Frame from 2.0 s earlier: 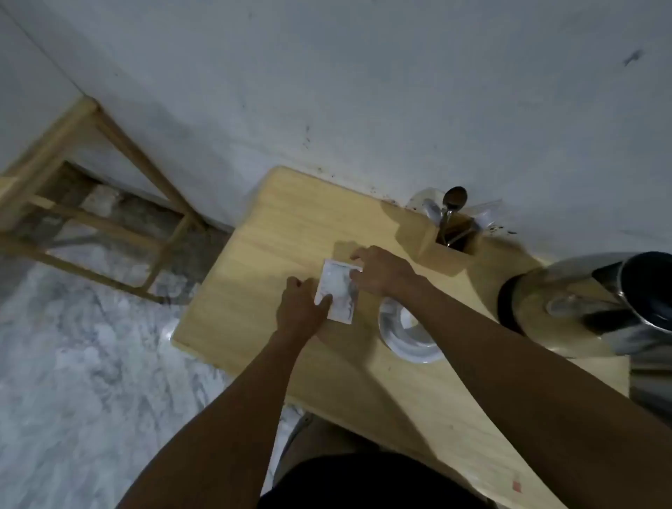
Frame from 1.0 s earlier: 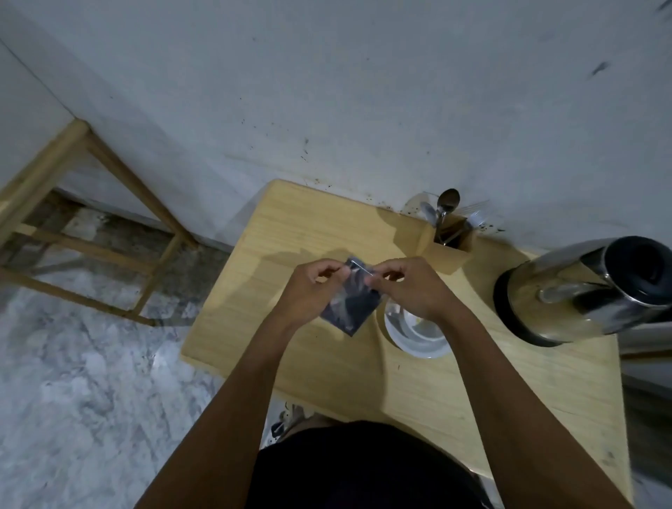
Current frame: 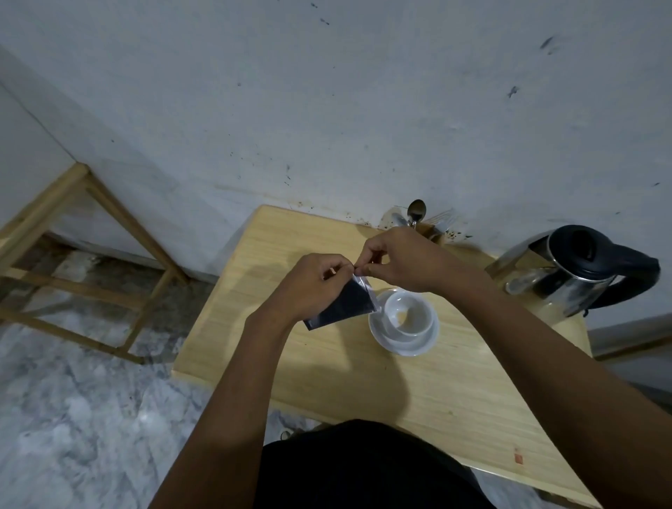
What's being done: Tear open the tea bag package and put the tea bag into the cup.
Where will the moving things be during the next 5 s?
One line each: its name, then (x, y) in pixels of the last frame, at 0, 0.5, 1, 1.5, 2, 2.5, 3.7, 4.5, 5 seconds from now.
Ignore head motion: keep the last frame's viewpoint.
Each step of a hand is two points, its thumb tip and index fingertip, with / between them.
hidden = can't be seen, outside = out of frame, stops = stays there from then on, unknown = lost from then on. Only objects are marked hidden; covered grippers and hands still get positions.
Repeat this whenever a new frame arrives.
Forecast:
silver foil tea packet: (344, 301) (345, 306) (345, 297) (338, 296) (328, 281) (303, 278) (414, 289) (429, 308) (423, 304)
thin silver foil strip: hidden hidden hidden hidden (351, 269) (371, 293) hidden hidden hidden
left hand: (349, 264)/(360, 277) (344, 262)/(352, 281) (347, 268)/(356, 276) (336, 259)/(346, 269) (322, 246)/(334, 259) (285, 249)/(298, 253) (392, 272)/(396, 277) (378, 309)/(378, 308) (379, 309)/(379, 309)
right hand: (354, 270)/(357, 273) (355, 269)/(354, 268) (351, 272)/(351, 268) (352, 268)/(353, 269) (370, 270)/(370, 269) (389, 283)/(386, 282) (433, 293)/(428, 287) (459, 307)/(454, 303) (441, 293)/(436, 290)

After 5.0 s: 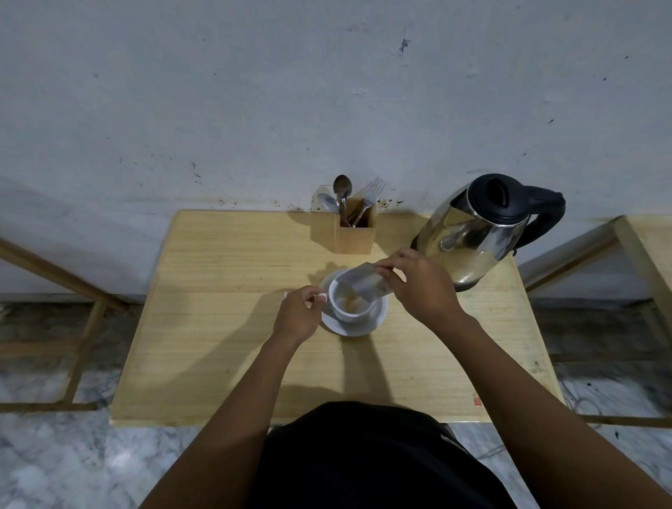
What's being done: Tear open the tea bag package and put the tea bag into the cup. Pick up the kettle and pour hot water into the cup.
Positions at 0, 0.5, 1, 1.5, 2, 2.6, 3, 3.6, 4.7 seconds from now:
silver foil tea packet: (363, 283) (356, 279) (356, 278) (360, 277) (358, 276) (360, 273) (358, 261) (310, 247) (290, 301)
left hand: (324, 296)/(325, 295) (334, 282)/(336, 282) (334, 281)/(335, 281) (337, 279)/(338, 280) (335, 278)/(335, 278) (336, 274)/(336, 273) (329, 262)/(317, 250) (288, 258)/(294, 261) (297, 312)/(292, 298)
right hand: (378, 268)/(373, 266) (368, 267)/(364, 262) (380, 265)/(376, 266) (384, 265)/(381, 267) (380, 264)/(378, 266) (384, 260)/(381, 262) (389, 267)/(384, 270) (351, 278)/(350, 285) (336, 302)/(357, 269)

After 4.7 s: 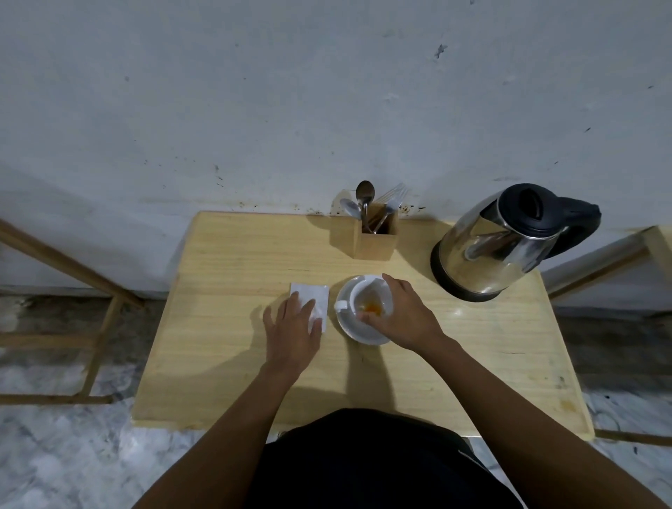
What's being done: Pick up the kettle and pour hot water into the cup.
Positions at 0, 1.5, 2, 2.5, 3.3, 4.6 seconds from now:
steel electric kettle with black handle: (501, 242) (506, 246) (505, 245) (499, 257) (484, 275) (502, 273)
left hand: (316, 319)/(311, 304) (355, 302)/(357, 323) (361, 299)/(362, 311) (361, 300)/(362, 305) (355, 304)/(355, 304) (351, 300)/(350, 296)
right hand: (358, 311)/(379, 278) (560, 210)/(572, 229) (554, 217)/(586, 223) (510, 238)/(560, 220) (443, 253)/(493, 228) (457, 254)/(505, 222)

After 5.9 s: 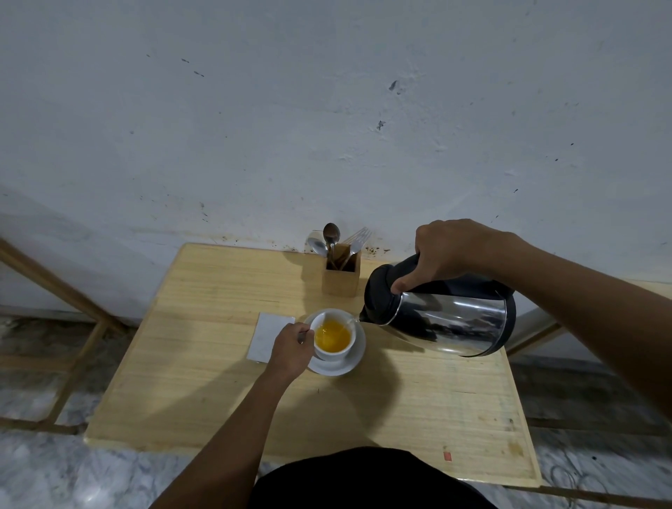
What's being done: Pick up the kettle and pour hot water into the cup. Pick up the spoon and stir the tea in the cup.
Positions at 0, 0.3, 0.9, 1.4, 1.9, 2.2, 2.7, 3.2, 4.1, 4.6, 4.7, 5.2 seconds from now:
steel electric kettle with black handle: (440, 309) (439, 307) (431, 309) (442, 299) (457, 277) (448, 280) stops
metal spoon: (328, 256) (328, 256) (328, 256) (328, 256) (328, 256) (328, 256) (328, 256) (328, 256) (327, 256) (357, 234) (371, 238) (379, 310)
left hand: (310, 329)/(310, 326) (310, 329)/(310, 326) (310, 328)/(310, 326) (307, 326)/(313, 337) stops
right hand: (391, 287)/(433, 261) (390, 288)/(432, 260) (397, 281)/(446, 268) (474, 269)/(511, 285) (506, 250)/(521, 274) (491, 254)/(514, 275) (498, 240)/(506, 271) (461, 248)/(461, 236) (325, 254)/(333, 260) (348, 225)/(349, 229) (361, 228)/(360, 231) (374, 306)/(366, 299)

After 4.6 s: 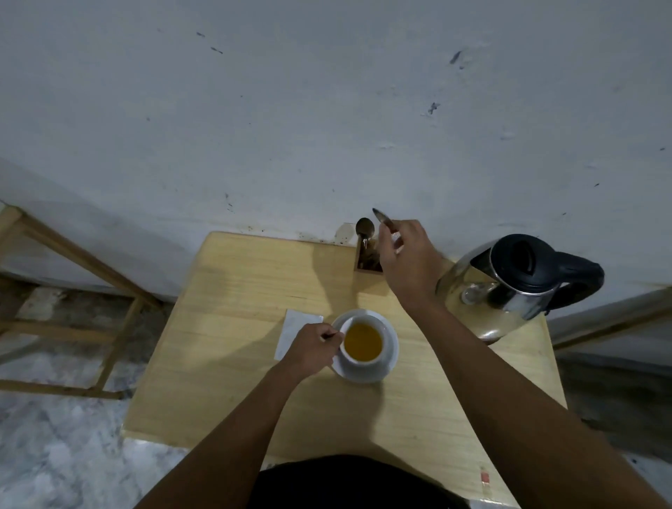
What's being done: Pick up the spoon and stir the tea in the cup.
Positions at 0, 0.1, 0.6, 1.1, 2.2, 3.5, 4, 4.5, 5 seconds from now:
metal spoon: (397, 235) (413, 242) (420, 326) (411, 331) (382, 352) (372, 340) (378, 349) (387, 336) (398, 354)
right hand: (387, 226)/(387, 229) (402, 233)/(401, 234) (414, 322)/(405, 313) (410, 337)/(397, 323) (390, 343)/(393, 349) (378, 335)/(383, 336) (379, 335)/(388, 334) (402, 329)/(401, 333) (406, 363)/(407, 366)

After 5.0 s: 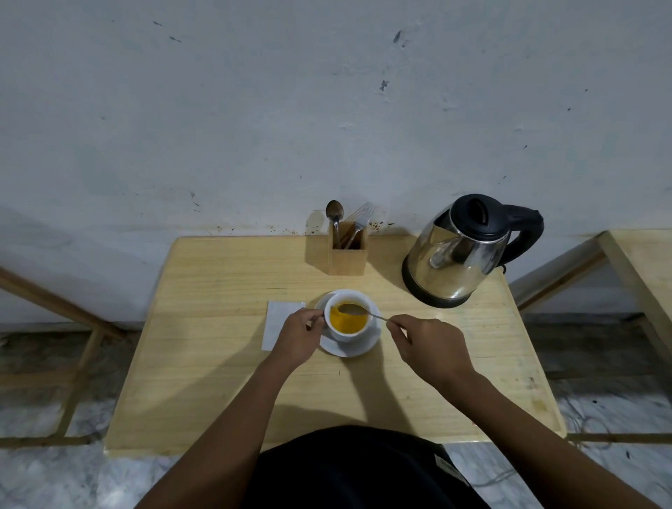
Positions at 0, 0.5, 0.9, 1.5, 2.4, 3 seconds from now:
metal spoon: (382, 318) (389, 323) (391, 322) (390, 323) (423, 330) (402, 335)
right hand: (391, 323)/(393, 327) (405, 337)/(401, 332) (404, 334)/(399, 329) (404, 335)/(397, 329) (436, 341)/(424, 344) (410, 344)/(409, 357)

